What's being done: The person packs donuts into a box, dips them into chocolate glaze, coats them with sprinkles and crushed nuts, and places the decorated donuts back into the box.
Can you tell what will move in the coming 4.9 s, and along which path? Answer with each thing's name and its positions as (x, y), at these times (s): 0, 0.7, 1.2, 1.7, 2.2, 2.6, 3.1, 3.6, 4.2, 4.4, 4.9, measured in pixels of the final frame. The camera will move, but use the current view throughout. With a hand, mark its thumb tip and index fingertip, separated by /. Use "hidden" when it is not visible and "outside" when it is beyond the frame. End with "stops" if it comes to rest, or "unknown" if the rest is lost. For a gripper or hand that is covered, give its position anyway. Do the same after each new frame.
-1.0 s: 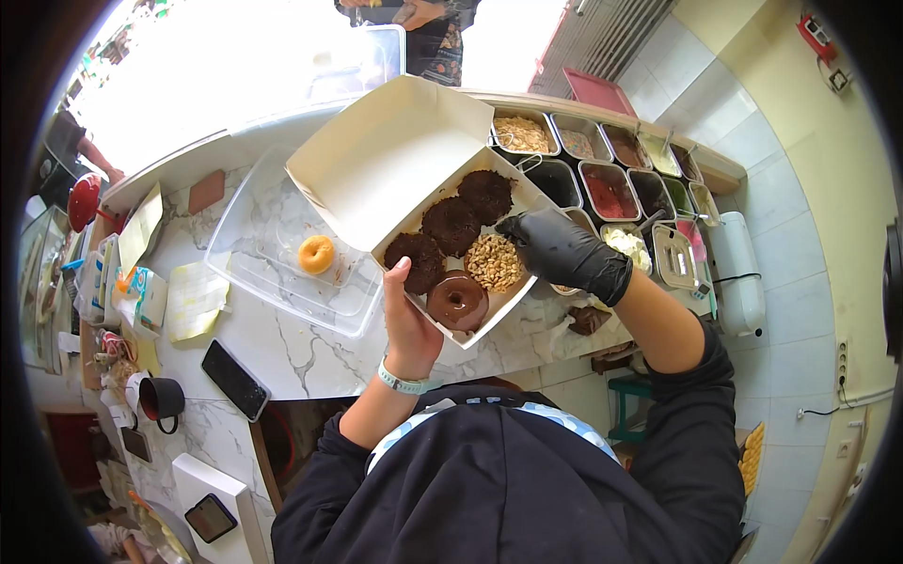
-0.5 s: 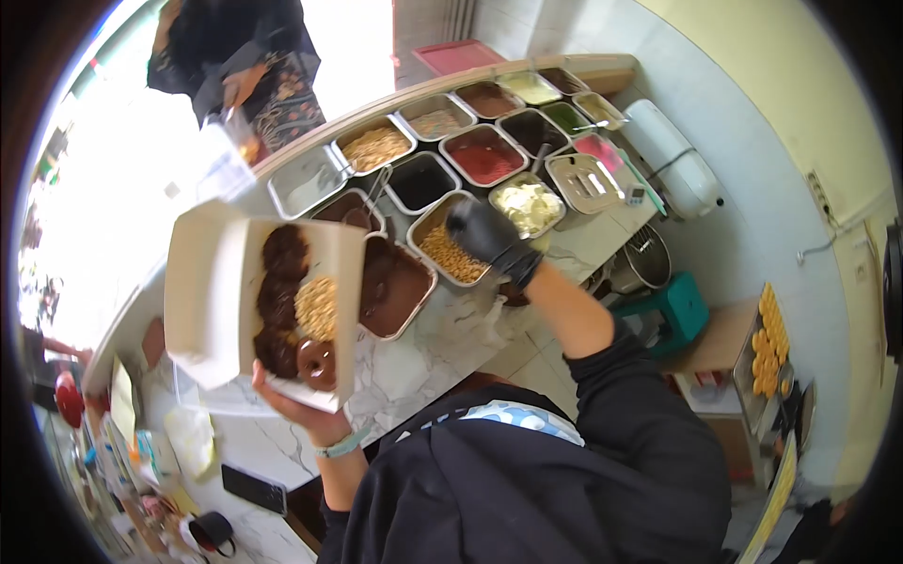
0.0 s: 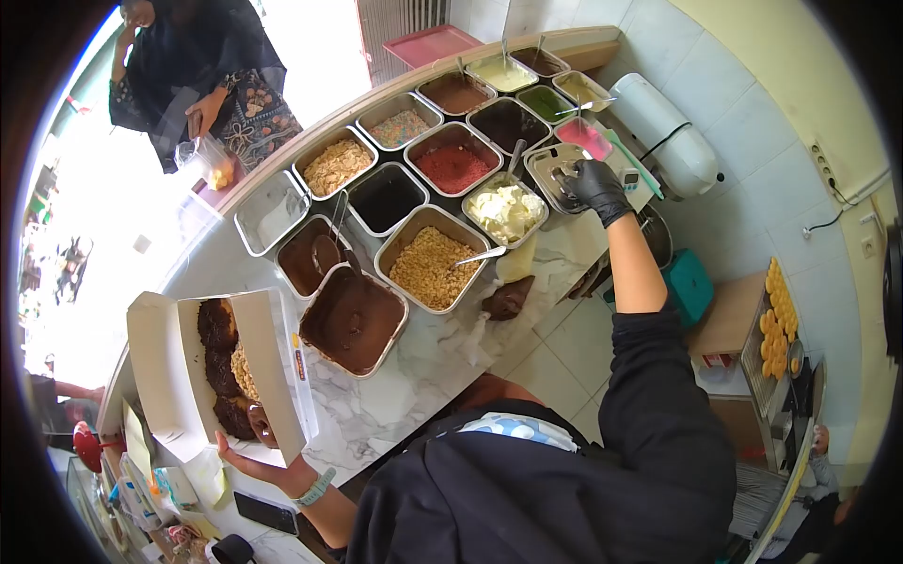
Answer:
white cardboard box of donuts: (220, 374) (247, 345) (255, 304) (266, 273) (259, 298) (258, 324) (270, 327) (269, 338) (267, 363) (262, 368) (261, 374)
steel container lid: (560, 176) (650, 199) (607, 231) (621, 215) (618, 190) stops
steel container of grated cheese: hidden (563, 181) (563, 181) (563, 181) (563, 181) (590, 189) (594, 197) (578, 183) stops
metal cream spoon: (514, 161) (514, 161) (514, 161) (514, 161) (514, 161) (514, 161) (514, 161) (514, 161) (515, 188) (516, 199) (517, 195)
left hand: (219, 432)/(229, 398) (259, 408)/(251, 380) (265, 352)/(254, 333) (271, 326)/(259, 313) (272, 351)/(260, 331) (273, 385)/(265, 357) (272, 385)/(280, 366) (278, 399)/(278, 367) (284, 432)/(273, 393) (278, 434)/(268, 399) (280, 443)/(273, 405)
right hand: (567, 177)/(576, 176) (653, 187)/(639, 180) (639, 227)/(627, 221) (648, 224)/(646, 222) (641, 190)/(638, 190) (625, 187)/(622, 187) (630, 193)/(630, 198) (583, 144)/(586, 129) (539, 155)/(534, 149) (533, 194)/(528, 191) (549, 172)/(544, 171)

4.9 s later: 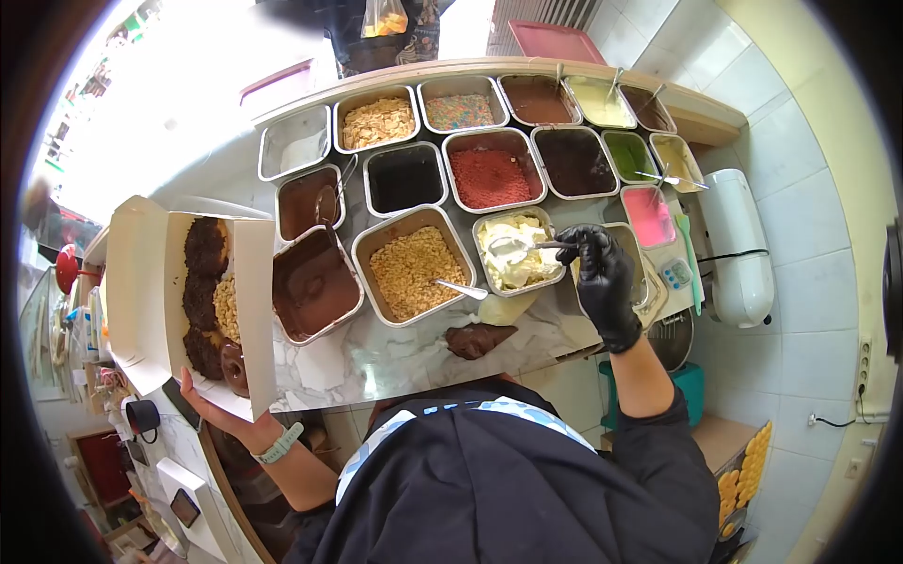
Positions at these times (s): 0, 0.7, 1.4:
metal cream spoon: (531, 247) (564, 245) (564, 263)
right hand: (576, 241)/(571, 237) (611, 245)/(603, 238) (580, 278)/(580, 269)

